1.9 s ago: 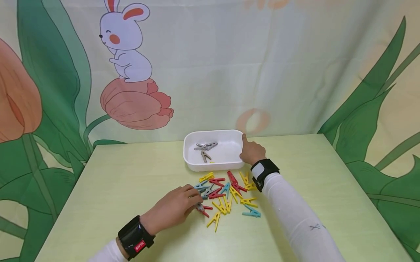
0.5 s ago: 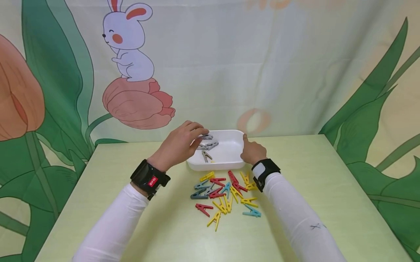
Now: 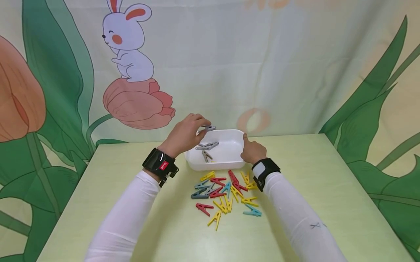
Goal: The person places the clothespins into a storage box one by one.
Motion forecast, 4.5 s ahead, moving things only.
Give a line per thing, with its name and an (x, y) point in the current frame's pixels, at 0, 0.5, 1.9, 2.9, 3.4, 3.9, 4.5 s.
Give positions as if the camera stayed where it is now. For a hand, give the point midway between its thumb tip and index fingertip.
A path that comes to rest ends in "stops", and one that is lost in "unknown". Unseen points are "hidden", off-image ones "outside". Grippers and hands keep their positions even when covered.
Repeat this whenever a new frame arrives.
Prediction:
gray clothespin: (210, 128) (211, 131) (215, 151) stops

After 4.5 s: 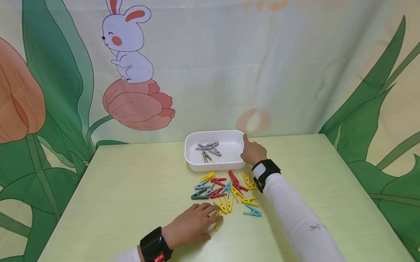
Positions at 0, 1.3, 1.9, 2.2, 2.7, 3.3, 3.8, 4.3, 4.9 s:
red clothespin: hidden hidden hidden hidden hidden hidden hidden (206, 158) (204, 148)
yellow clothespin: (217, 221) (213, 228) (211, 225) (209, 225) stops
left hand: (212, 218) (210, 215) (209, 212) (207, 211) (206, 205) (200, 186) (197, 166) (204, 154) (206, 144)

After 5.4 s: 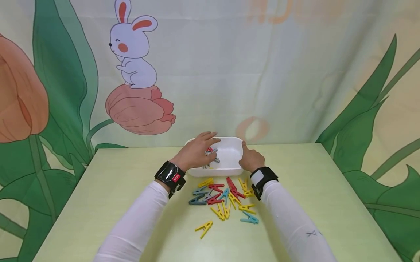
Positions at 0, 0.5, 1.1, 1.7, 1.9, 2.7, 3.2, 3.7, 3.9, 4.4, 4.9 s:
red clothespin: (209, 150) (211, 165) stops
yellow clothespin: (205, 228) (205, 228) (205, 228) (205, 228) (205, 228) (208, 223) (206, 223) (206, 223) (204, 222) (206, 204) (207, 184)

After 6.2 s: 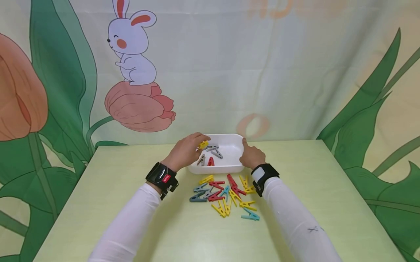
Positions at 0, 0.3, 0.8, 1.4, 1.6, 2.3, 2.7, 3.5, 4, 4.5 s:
yellow clothespin: (203, 146) (204, 142) (207, 143) (209, 160) stops
left hand: (203, 144) (203, 142) (206, 142) (210, 144) (210, 144) (211, 143) (211, 149) (207, 184) (202, 193) (197, 197)

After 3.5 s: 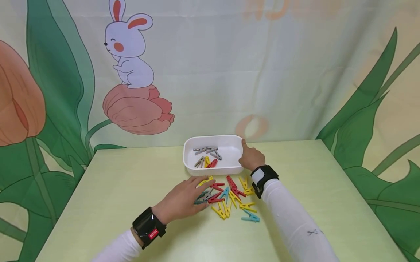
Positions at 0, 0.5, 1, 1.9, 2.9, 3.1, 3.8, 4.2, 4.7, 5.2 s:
dark teal clothespin: (200, 200) (203, 201) (200, 205) (200, 195) (205, 160) (204, 154) (211, 135) (211, 136) (210, 153) (210, 153)
left hand: (207, 186) (202, 195) (197, 199) (197, 191) (201, 160) (202, 154) (208, 137) (208, 138) (211, 141) (194, 130)

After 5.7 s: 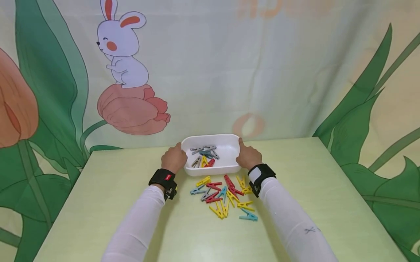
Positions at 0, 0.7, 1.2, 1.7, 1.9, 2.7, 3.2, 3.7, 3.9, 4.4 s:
light blue clothespin: (250, 216) (250, 216) (250, 216) (250, 216) (250, 216) (249, 216) (253, 223) (252, 219) (252, 216) (251, 200)
right hand: (232, 146) (233, 146) (237, 141) (234, 166) (231, 181) (238, 214) (242, 216) (242, 211) (242, 209) (239, 194)

